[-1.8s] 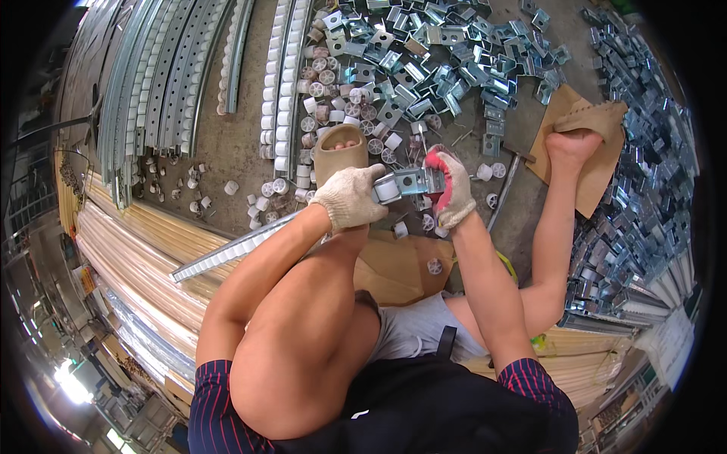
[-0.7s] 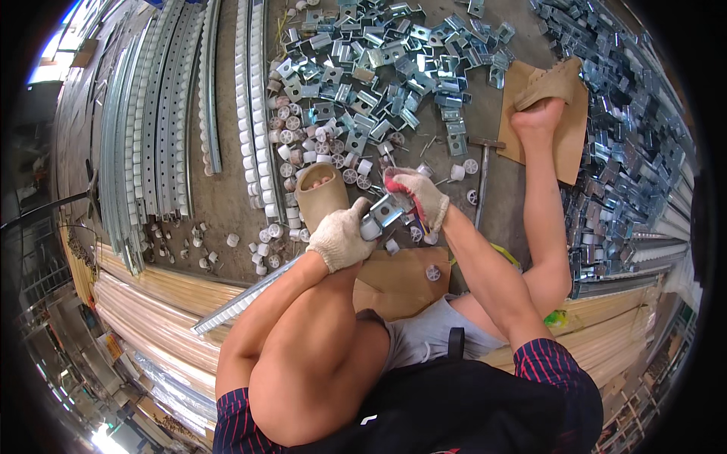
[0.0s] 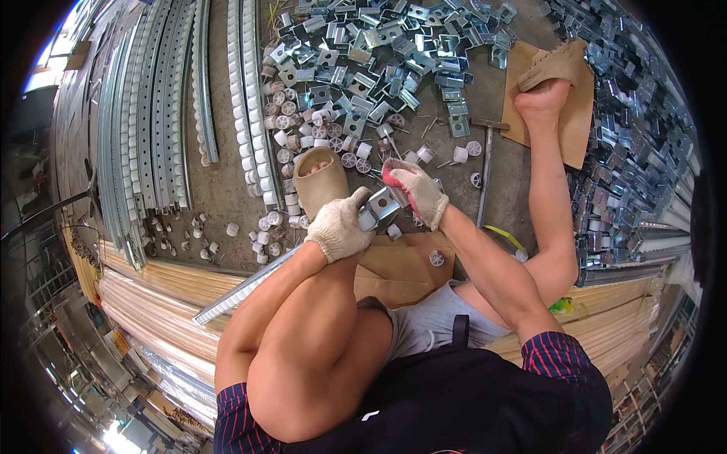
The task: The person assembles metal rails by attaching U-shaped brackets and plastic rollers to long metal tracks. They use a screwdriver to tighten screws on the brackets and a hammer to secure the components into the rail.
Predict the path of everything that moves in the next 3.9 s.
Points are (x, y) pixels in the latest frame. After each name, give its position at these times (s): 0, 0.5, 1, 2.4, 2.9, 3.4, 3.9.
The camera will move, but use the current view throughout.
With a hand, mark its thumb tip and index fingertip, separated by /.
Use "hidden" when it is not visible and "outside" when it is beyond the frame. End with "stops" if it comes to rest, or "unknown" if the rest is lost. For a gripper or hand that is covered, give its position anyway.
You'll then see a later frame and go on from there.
U-shaped metal bracket: (385, 203) (389, 198) (369, 177) (405, 208) (399, 209) (385, 193) (381, 202)
metal-handled hammer: (486, 160) (486, 160) (489, 158) (451, 163) (470, 175) stops
left hand: (371, 230)/(366, 200) (372, 230)/(369, 196) (359, 209)/(354, 177) (360, 203)/(360, 179) (361, 206)/(353, 182) (364, 221)/(354, 192) (368, 232)/(360, 198)
right hand: (388, 172)/(384, 180) (404, 163)/(391, 165) (472, 180)/(494, 172) (452, 192)/(452, 181) (395, 241)/(396, 232) (393, 172)/(398, 183) (394, 168)/(386, 177)

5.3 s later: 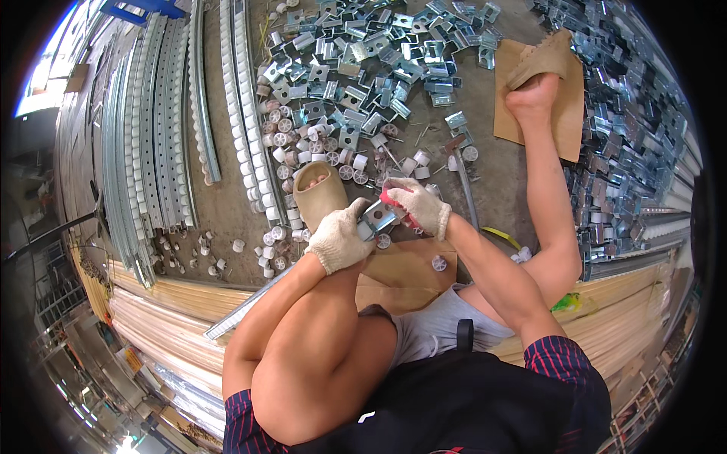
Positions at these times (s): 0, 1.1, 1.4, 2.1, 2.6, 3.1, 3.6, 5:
metal rail with white rollers: (264, 292) (242, 303) (239, 304) (245, 304) (256, 297) (254, 295) (243, 306) (258, 291)
U-shaped metal bracket: (381, 215) (366, 181) (367, 184) (370, 198) (376, 208) (376, 198) (360, 193) (369, 197)
metal-handled hammer: (465, 178) (456, 177) (411, 191) (401, 200) (383, 154) (438, 157) (409, 200) (404, 199)
left hand: (373, 239)/(368, 207) (354, 213)/(346, 183) (356, 217)/(348, 182) (364, 222)/(359, 189) (375, 236)/(368, 199) (370, 229)/(361, 196) (357, 220)/(351, 182) (366, 224)/(359, 190)
right hand: (385, 190)/(384, 202) (455, 206)/(448, 202) (436, 221)/(424, 199) (421, 233)/(416, 200) (390, 200)/(395, 159) (436, 197)/(438, 166) (441, 228)/(429, 201) (430, 237)/(422, 207)

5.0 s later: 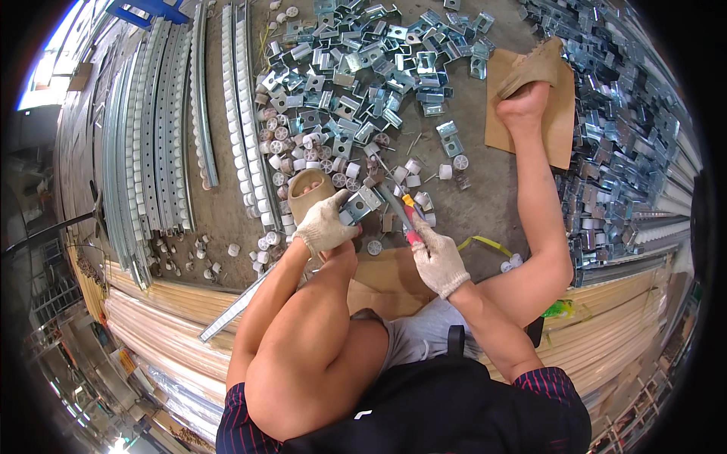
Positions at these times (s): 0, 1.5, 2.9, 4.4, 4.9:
metal rail with white rollers: (252, 293) (255, 292) (275, 264) (315, 224) (321, 62)
U-shaped metal bracket: (361, 204) (367, 203) (377, 177) hidden hidden
metal-handled hammer: (394, 205) (418, 207) (448, 183) (430, 183) (430, 183)
left hand: (358, 230)/(352, 197) (361, 227)/(352, 199) (358, 217)/(342, 199) (286, 265)/(270, 249) (317, 228)/(298, 176)
right hand: (420, 243)/(412, 214) (445, 238)/(440, 207) (461, 205)/(453, 177) (381, 227)/(363, 183) (437, 256)/(438, 228)

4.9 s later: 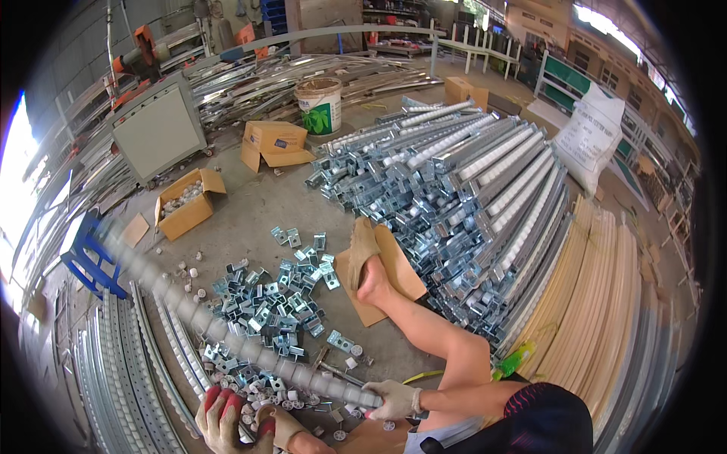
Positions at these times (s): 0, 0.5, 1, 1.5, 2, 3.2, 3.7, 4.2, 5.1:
metal rail with white rollers: (233, 338) (425, 140) hidden hidden hidden hidden hidden hidden hidden
metal rail with white rollers: (179, 358) (179, 358) (179, 358) (179, 358) (185, 383) (187, 384) (265, 369) (281, 431) (278, 434)
left hand: (266, 421)/(241, 396) (283, 424)/(269, 408) (258, 438)/(244, 430) (265, 449)/outside (239, 436)/(233, 443) outside outside outside (291, 391)/(268, 383)
right hand: (366, 412)/(357, 397) (412, 156)/(403, 178) (359, 270)/(357, 281) (377, 350)/(377, 351) (377, 373)/(375, 374) (354, 388)/(354, 384) (273, 354)/(274, 338) (274, 427)/(279, 431) (343, 341)/(339, 325)

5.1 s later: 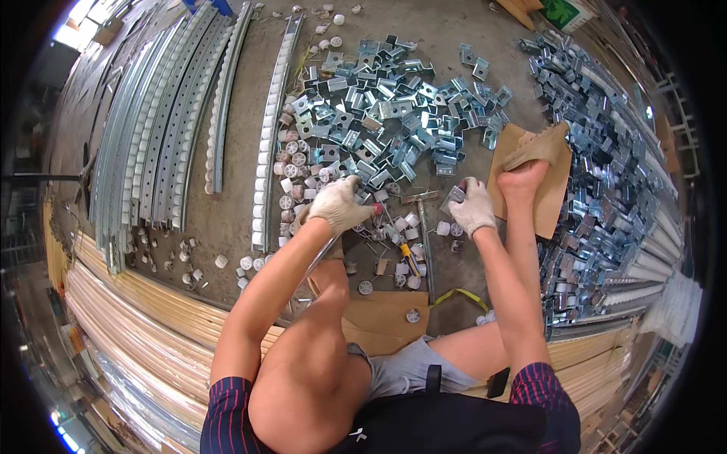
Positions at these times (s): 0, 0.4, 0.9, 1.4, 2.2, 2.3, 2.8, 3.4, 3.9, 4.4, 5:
metal rail with white rollers: (321, 253) (329, 277) (381, 225) (383, 227) (341, 277) (340, 275) (216, 375) (226, 368) (253, 345) (287, 306) (263, 292)
U-shaped metal bracket: (453, 201) (408, 214) (409, 209) (398, 208) (398, 202) (394, 201) (397, 200) (392, 204) (390, 211) (396, 198) (388, 202)
metal-handled hammer: (425, 230) (425, 230) (425, 230) (425, 230) (425, 230) (425, 230) (432, 227) (460, 203) (463, 203) (465, 223) (455, 237)
left hand: (369, 209)/(349, 180) (387, 233)/(370, 215) (394, 240)/(378, 222) (393, 241)/(378, 220) (390, 239)/(377, 208) (388, 237)/(375, 207) (389, 234)/(376, 205) (389, 231)/(377, 210) (392, 234)/(375, 215) (255, 306)/(249, 308) (182, 319)/(196, 301)
right hand: (453, 201)/(462, 184) (405, 211)/(411, 192) (412, 195)/(415, 190) (409, 182)/(404, 181) (433, 204)/(438, 204) (431, 239)/(443, 237) (442, 258)/(449, 255) (486, 227)/(478, 235) (471, 228)/(465, 238) (470, 252)/(471, 246) (455, 256)/(454, 254)

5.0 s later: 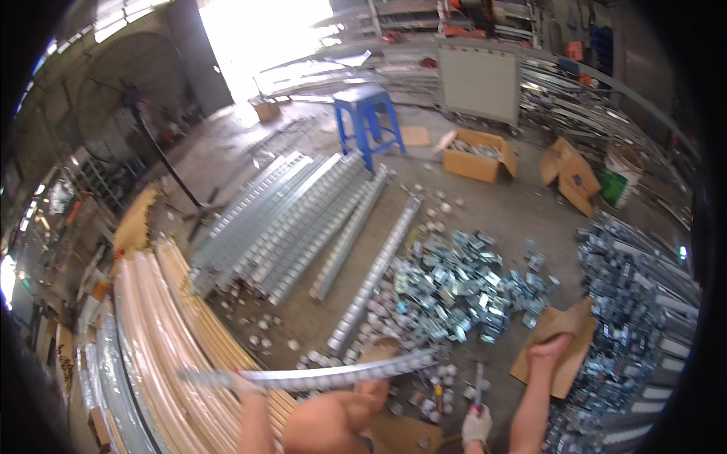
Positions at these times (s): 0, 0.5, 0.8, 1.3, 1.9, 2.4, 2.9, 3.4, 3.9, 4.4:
metal rail with white rollers: (312, 378) (266, 275) (373, 265) (346, 379) (268, 380) (319, 374) (318, 380) (318, 380) (322, 379) (284, 383)
metal-handled hammer: (479, 384) (476, 378) (480, 375) (469, 367) stops
yellow and black screwdriver: (438, 392) (438, 392) (438, 392) (437, 388) (452, 375) (443, 370) (438, 369) (436, 368) (425, 365) (406, 405)
left hand: (231, 358)/(248, 356) (172, 135)/(201, 148) (379, 303)/(366, 297) (346, 393)/(343, 376) (408, 369)/(404, 351) (413, 364)/(404, 348) (414, 368)/(407, 358) (414, 367)/(408, 357) (416, 368)/(409, 358) (414, 364)/(410, 352)
right hand: (476, 406)/(477, 405) (462, 409)/(478, 401) (456, 406)/(474, 393) (432, 407)/(445, 396) (457, 393)/(461, 374) (450, 383)/(455, 370) (445, 380)/(449, 369) (442, 381)/(447, 370) (415, 385)/(424, 382) (399, 414)/(415, 402)

